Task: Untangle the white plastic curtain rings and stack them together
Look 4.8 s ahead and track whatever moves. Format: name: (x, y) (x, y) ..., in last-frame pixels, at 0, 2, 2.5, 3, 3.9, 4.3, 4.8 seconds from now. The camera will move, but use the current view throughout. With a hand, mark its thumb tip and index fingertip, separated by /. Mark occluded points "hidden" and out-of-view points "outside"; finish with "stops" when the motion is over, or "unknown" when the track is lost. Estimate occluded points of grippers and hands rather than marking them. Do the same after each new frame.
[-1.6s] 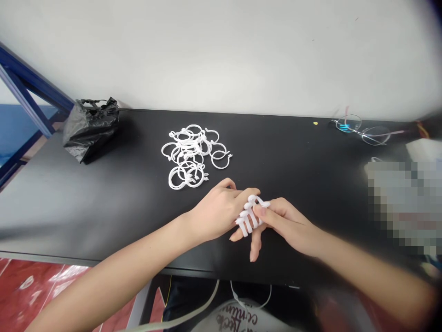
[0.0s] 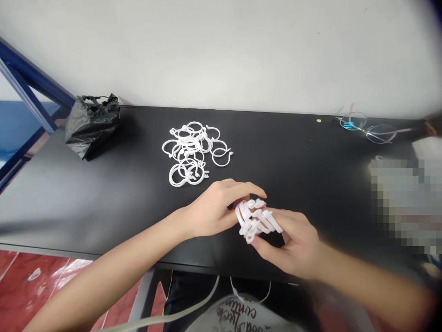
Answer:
bunch of white curtain rings: (256, 219) (240, 200) (240, 199) (231, 181) hidden hidden hidden
pile of white curtain rings: (193, 152) (193, 152) (193, 152) (193, 152) (202, 161) (219, 169) (238, 171)
left hand: (252, 206)/(264, 199) (243, 185)/(245, 188) (244, 184)/(244, 188) (226, 171)/(234, 172) (199, 141)/(199, 125) (237, 150)/(235, 141) (236, 194)/(238, 146)

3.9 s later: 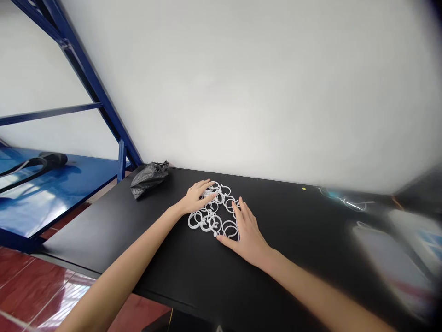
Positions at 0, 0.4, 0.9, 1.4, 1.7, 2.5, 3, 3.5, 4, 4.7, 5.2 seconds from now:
pile of white curtain rings: (215, 210) (228, 218) (242, 220) (243, 215) (246, 216) (251, 218) (249, 218) (251, 219) (253, 218) (251, 210) (251, 210)
white curtain ring: hidden hidden hidden hidden hidden hidden hidden hidden hidden (251, 208) (241, 210)
left hand: (215, 195)/(215, 184) (241, 204)/(240, 198) (240, 239)/(241, 201) (248, 240)/(249, 202) (248, 226)/(249, 209) (254, 231)/(252, 220) (252, 223)/(250, 208) (250, 221)/(251, 213) (248, 219)/(249, 215) (257, 227)/(259, 210) (249, 225)/(247, 217)
right hand: (219, 236)/(231, 203) (234, 225)/(240, 200) (245, 225)/(254, 204) (246, 222)/(245, 208) (250, 219)/(249, 213) (250, 220)/(248, 207) (258, 211)/(256, 211) (257, 214)/(256, 214) (266, 205)/(270, 204) (257, 221)/(253, 220) (256, 232)/(249, 221)

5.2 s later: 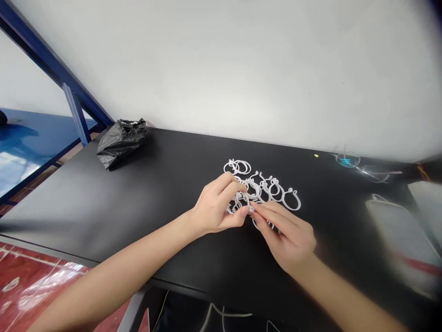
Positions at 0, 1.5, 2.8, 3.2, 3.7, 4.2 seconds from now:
white curtain ring: (242, 199) hidden (192, 167) stops
white curtain ring: hidden hidden (243, 182) (250, 191) stops
left hand: (252, 209)/(248, 195) (212, 165)/(209, 163) (245, 199)/(227, 189) (253, 209)/(226, 194) (249, 205)/(252, 202) (249, 205)/(255, 200)

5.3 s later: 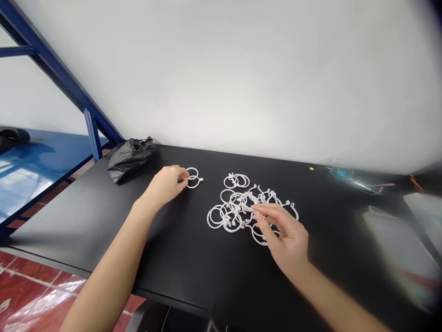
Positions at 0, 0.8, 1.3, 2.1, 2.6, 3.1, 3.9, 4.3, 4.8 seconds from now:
white curtain ring: hidden hidden hidden (233, 195) (239, 202) (247, 204) (241, 210) (239, 215) (215, 179)
left hand: (187, 179)/(188, 181) (232, 204)/(233, 193) (231, 199)/(230, 201) (234, 197)/(230, 201) (234, 189)/(235, 206) (240, 197)/(245, 204) (251, 225)/(248, 201) (251, 228)/(241, 207) (220, 183)/(219, 170)
right hand: (258, 217)/(253, 213) (261, 218)/(254, 214) (261, 219)/(254, 214) (260, 219)/(254, 214) (257, 220)/(256, 208) (262, 219)/(260, 210) (259, 221)/(261, 207) (260, 221)/(258, 212) (262, 220)/(257, 212)

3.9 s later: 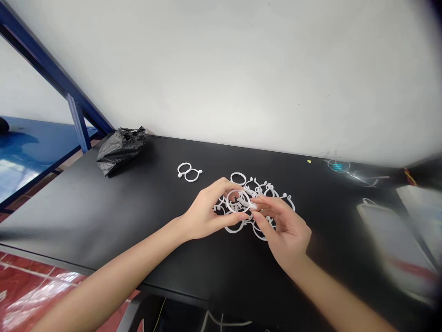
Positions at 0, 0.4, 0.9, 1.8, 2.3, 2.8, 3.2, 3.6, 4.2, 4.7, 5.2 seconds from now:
white curtain ring: (238, 202) (235, 207) (211, 170) (196, 176) (186, 180) stops
white curtain ring: hidden hidden hidden (215, 198) (224, 189) (237, 201) (235, 206) (234, 203) (234, 204) (234, 203) (193, 164)
left hand: (248, 217)/(245, 193) (248, 221)/(238, 199) (216, 175)/(215, 162) (207, 184)/(216, 177) (225, 187)/(223, 186) (238, 201)/(239, 195) (246, 224)/(245, 199) (245, 216)/(246, 197) (242, 210)/(242, 201) (246, 220)/(245, 199) (195, 164)/(194, 160)
right hand: (256, 214)/(258, 200) (257, 214)/(255, 204) (259, 213)/(254, 204) (259, 213)/(253, 207) (259, 212)/(252, 207) (254, 212)/(250, 204) (253, 214)/(248, 207) (255, 212)/(246, 205) (255, 214)/(246, 206) (255, 213)/(250, 204) (257, 213)/(250, 205)

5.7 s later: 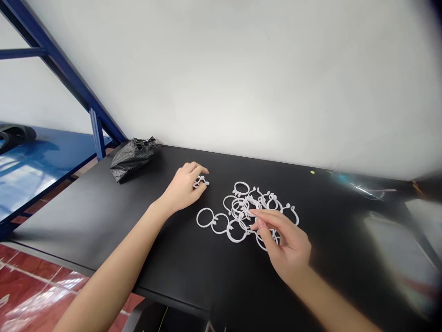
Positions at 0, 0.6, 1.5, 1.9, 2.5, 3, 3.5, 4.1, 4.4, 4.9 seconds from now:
white curtain ring: (205, 218) (213, 217) (242, 225) (241, 215) (240, 212) (199, 179) stops
white curtain ring: (220, 223) (220, 223) (220, 223) (220, 223) (220, 223) (220, 223) (220, 223) (219, 227) (221, 216) (237, 217)
left hand: (200, 182)/(207, 178) (215, 212)/(217, 209) (244, 235)/(249, 217) (244, 233)/(247, 209) (242, 229)/(251, 208) (207, 184)/(205, 175) (208, 186)/(207, 175) (219, 221)/(228, 222) (226, 215)/(231, 219) (245, 210)/(242, 210)
right hand: (262, 222)/(252, 215) (262, 223)/(253, 217) (257, 225)/(254, 221) (258, 220)/(253, 215) (258, 221)/(254, 219) (261, 218)/(259, 206) (260, 220)/(254, 212) (261, 221)/(253, 214) (257, 223)/(251, 216) (251, 225)/(247, 220)

